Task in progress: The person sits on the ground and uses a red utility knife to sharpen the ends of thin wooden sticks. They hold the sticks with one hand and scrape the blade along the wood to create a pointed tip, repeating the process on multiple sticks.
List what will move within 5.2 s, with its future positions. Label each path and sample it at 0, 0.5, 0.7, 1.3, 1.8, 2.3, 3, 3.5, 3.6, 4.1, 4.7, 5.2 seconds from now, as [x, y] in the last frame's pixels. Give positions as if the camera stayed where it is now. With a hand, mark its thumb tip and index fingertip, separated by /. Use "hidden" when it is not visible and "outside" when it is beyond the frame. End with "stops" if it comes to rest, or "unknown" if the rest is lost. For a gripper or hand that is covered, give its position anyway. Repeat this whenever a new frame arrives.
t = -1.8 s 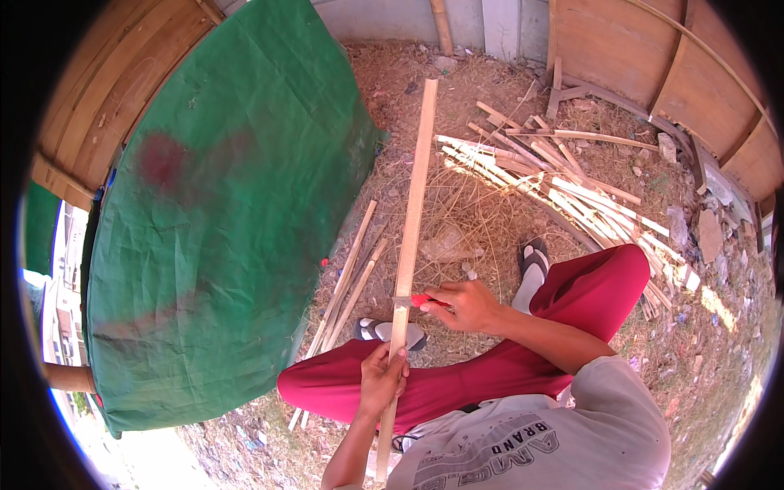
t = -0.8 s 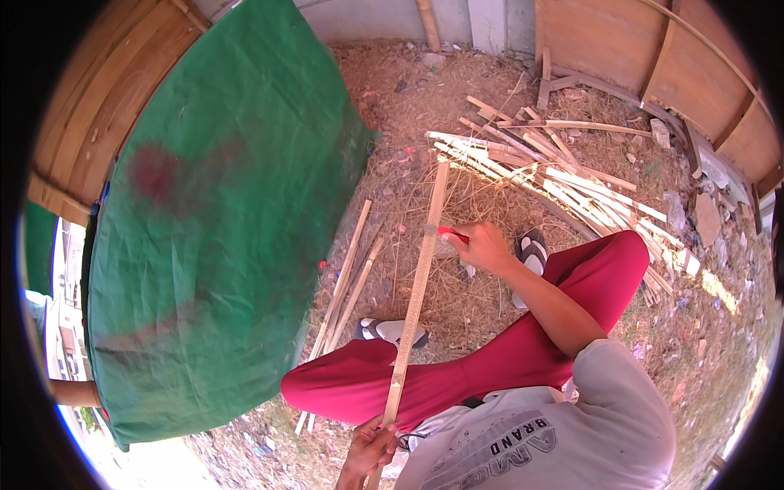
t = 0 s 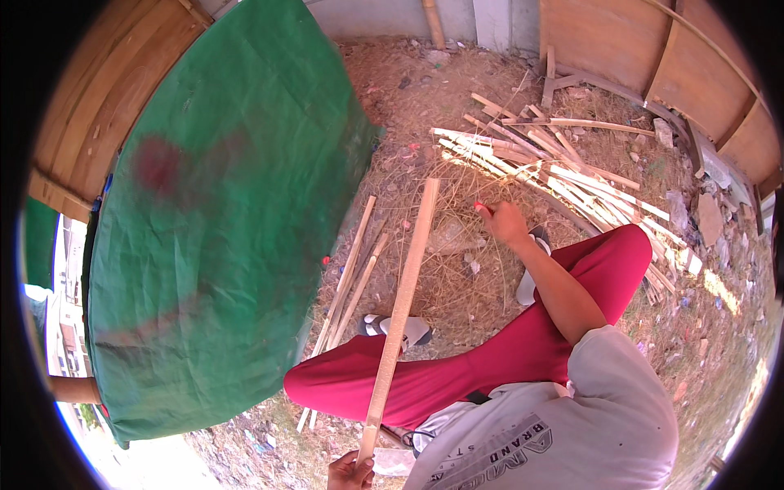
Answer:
long flat bamboo stick: [398, 325] [402, 316] [408, 311] [406, 306] [420, 311] [417, 331] [425, 339] [415, 339] [418, 330] [386, 328] [362, 302] [405, 290]
red utility knife: [481, 208] [451, 248] [429, 284] [423, 290] [440, 250] [452, 235] [473, 217] [469, 216] [468, 216] [463, 214] [458, 217] [429, 285]
left hand: [368, 456]/[369, 456] [405, 395]/[398, 384] [413, 368]/[409, 367] [414, 354]/[407, 357] [418, 378]/[411, 382] [408, 415]/[400, 416] [386, 457]/[386, 452] [389, 456]/[394, 453] [392, 452]/[398, 447] [398, 451]/[385, 432] [382, 407]/[371, 407] [418, 350]/[401, 363]
right hand: [480, 209]/[486, 210] [450, 253]/[453, 248] [431, 292]/[432, 281] [427, 297]/[431, 281] [438, 259]/[445, 252] [449, 243]/[455, 238] [474, 217]/[485, 221] [502, 221]/[516, 221] [500, 217]/[514, 218] [465, 213]/[472, 221] [455, 222]/[457, 220] [431, 297]/[434, 283]

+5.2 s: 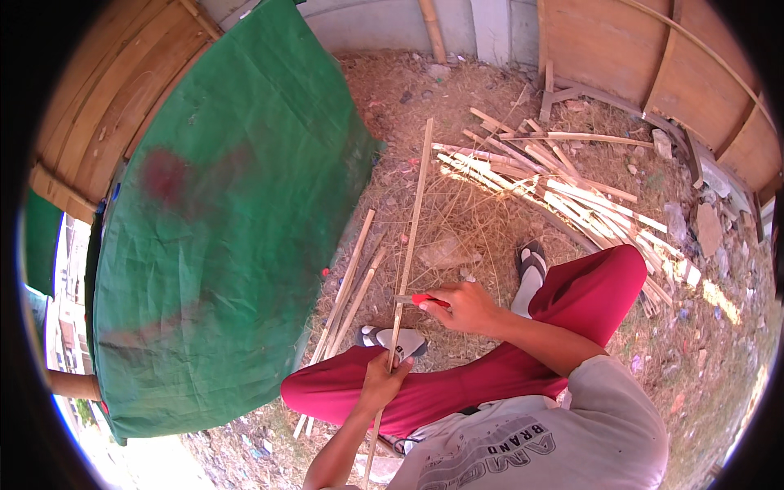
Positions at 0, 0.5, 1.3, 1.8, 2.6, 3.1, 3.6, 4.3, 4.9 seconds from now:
long flat bamboo stick: [401, 303] [408, 311] [418, 333] [397, 341] [398, 308] [398, 303] [399, 314] [419, 329] [422, 342]
red utility knife: [423, 299] [424, 295] [470, 225] [510, 204] [423, 286] [412, 308] [413, 300] [448, 248] [473, 225]
left hand: [412, 361]/[394, 372] [420, 365]/[402, 373] [388, 438]/[381, 439] [357, 464]/[357, 459] [402, 399]/[390, 409] [412, 368]/[399, 376] [408, 380]/[397, 385] [407, 418]/[398, 422] [395, 453]/[386, 455]
right hand: [424, 310]/[428, 296] [423, 305]/[430, 294] [470, 228]/[476, 227] [508, 207]/[517, 214] [427, 292]/[429, 282] [416, 319]/[420, 306] [417, 311]/[422, 297] [445, 255]/[453, 254] [477, 225]/[487, 226]

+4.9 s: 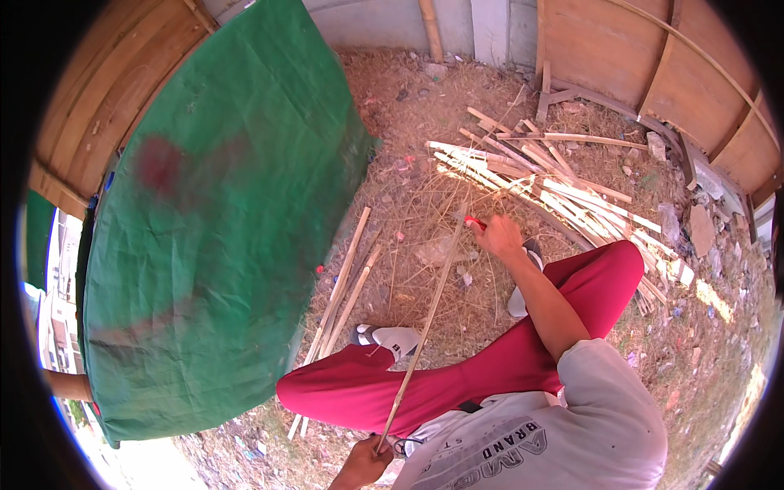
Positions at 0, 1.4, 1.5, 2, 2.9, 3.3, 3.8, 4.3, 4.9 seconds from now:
long flat bamboo stick: [423, 339] [409, 298] [408, 299] [407, 307] [404, 311] [349, 302] [366, 300] [396, 296] [407, 310]
red utility knife: [473, 222] [509, 182] [509, 182] [507, 190] [483, 201] [460, 231] [440, 244] [411, 301] [424, 270]
left hand: [396, 452]/[387, 455] [319, 411]/[322, 412] [321, 412]/[324, 413] [329, 417]/[331, 418] [347, 419]/[345, 421] [341, 412]/[335, 411] [364, 401]/[357, 408] [410, 368]/[393, 381] [416, 374]/[401, 384]
right hand: [477, 221]/[487, 223] [486, 175]/[481, 185] [484, 180]/[480, 187] [484, 185]/[481, 196] [465, 206]/[465, 216] [453, 248]/[464, 241] [437, 252]/[444, 245] [415, 311]/[421, 296] [427, 277]/[434, 267]

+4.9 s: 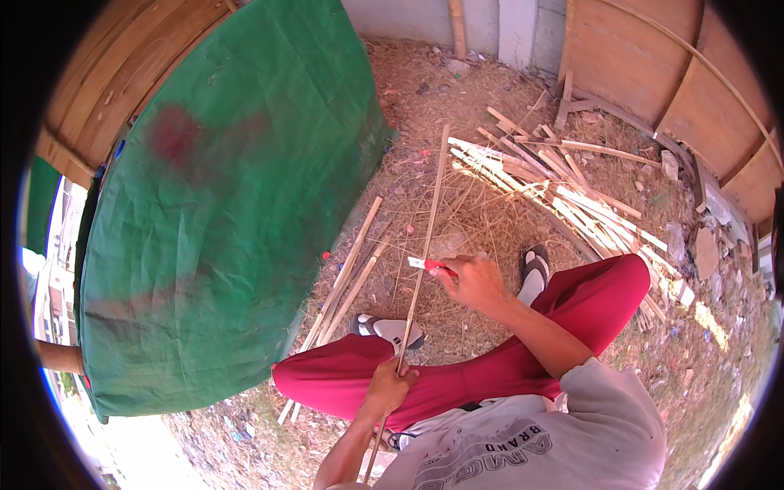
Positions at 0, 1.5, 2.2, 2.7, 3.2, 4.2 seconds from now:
long flat bamboo stick: [413, 305] [402, 287] [408, 300] [419, 307] [411, 325] [411, 344]
red utility knife: [434, 266] [426, 285] [430, 270] [468, 231] [489, 215] [476, 234]
left hand: [416, 370]/[400, 379] [401, 342]/[390, 343] [396, 351]/[391, 358] [383, 379]/[382, 383] [356, 418]/[351, 418] [350, 456]/[353, 455]
right hand: [437, 273]/[443, 264] [429, 293]/[435, 285] [433, 277]/[441, 269] [468, 236]/[476, 234] [489, 219]/[498, 224] [473, 236]/[483, 239]

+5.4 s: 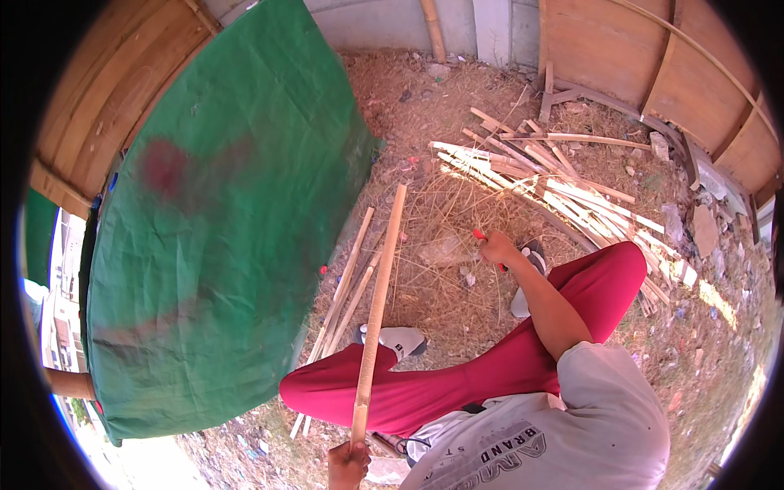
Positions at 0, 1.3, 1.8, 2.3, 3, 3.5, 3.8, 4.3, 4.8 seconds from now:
long flat bamboo stick: [374, 331] [382, 328] [392, 322] [409, 304] [423, 323] [404, 315] [403, 322] [424, 332] [427, 332]
red utility knife: [481, 238] [471, 233] [457, 219] [416, 319] [440, 271] [417, 267] [416, 269] [452, 234] [465, 204]
left hand: [363, 445]/[365, 449] [369, 434]/[377, 443] [377, 421]/[386, 431] [399, 384]/[406, 394] [406, 397]/[411, 407] [394, 405]/[401, 415] [395, 407]/[400, 417] [403, 426]/[404, 436] [393, 444]/[392, 445]
right hand: [480, 245]/[481, 248] [475, 237]/[467, 221] [459, 223]/[462, 220] [421, 329]/[425, 314] [436, 287]/[444, 281] [420, 274]/[434, 271] [418, 277]/[428, 269] [453, 242]/[468, 241] [464, 206]/[481, 212]

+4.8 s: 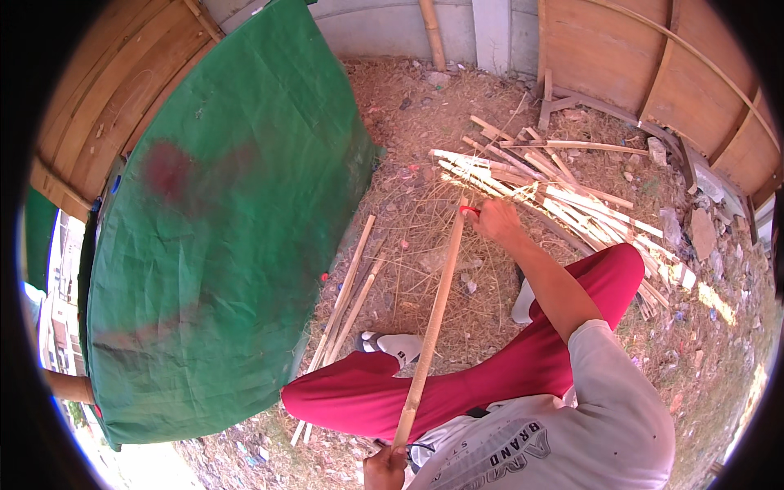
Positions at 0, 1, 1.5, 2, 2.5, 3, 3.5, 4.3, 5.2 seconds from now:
long flat bamboo stick: [430, 338] [410, 314] [414, 312] [410, 296] [426, 306] [431, 328] [423, 341] [380, 292] [403, 185]
red utility knife: [468, 211] [451, 239] [466, 240] [439, 286] [446, 269] [466, 238] [503, 214] [450, 259] [496, 207]
left hand: [396, 450]/[395, 450] [394, 418]/[401, 428] [399, 412]/[406, 424] [425, 342]/[418, 356] [435, 360]/[421, 368] [421, 421]/[407, 423] [384, 468]/[382, 471] [340, 309]/[345, 305] [274, 420]/[264, 424]
right hand: [467, 213]/[484, 219] [455, 245]/[456, 245] [467, 245]/[465, 246] [441, 295]/[443, 287] [449, 279]/[457, 273] [467, 244]/[477, 244] [500, 217]/[509, 222] [453, 268]/[449, 240] [507, 217]/[502, 196]

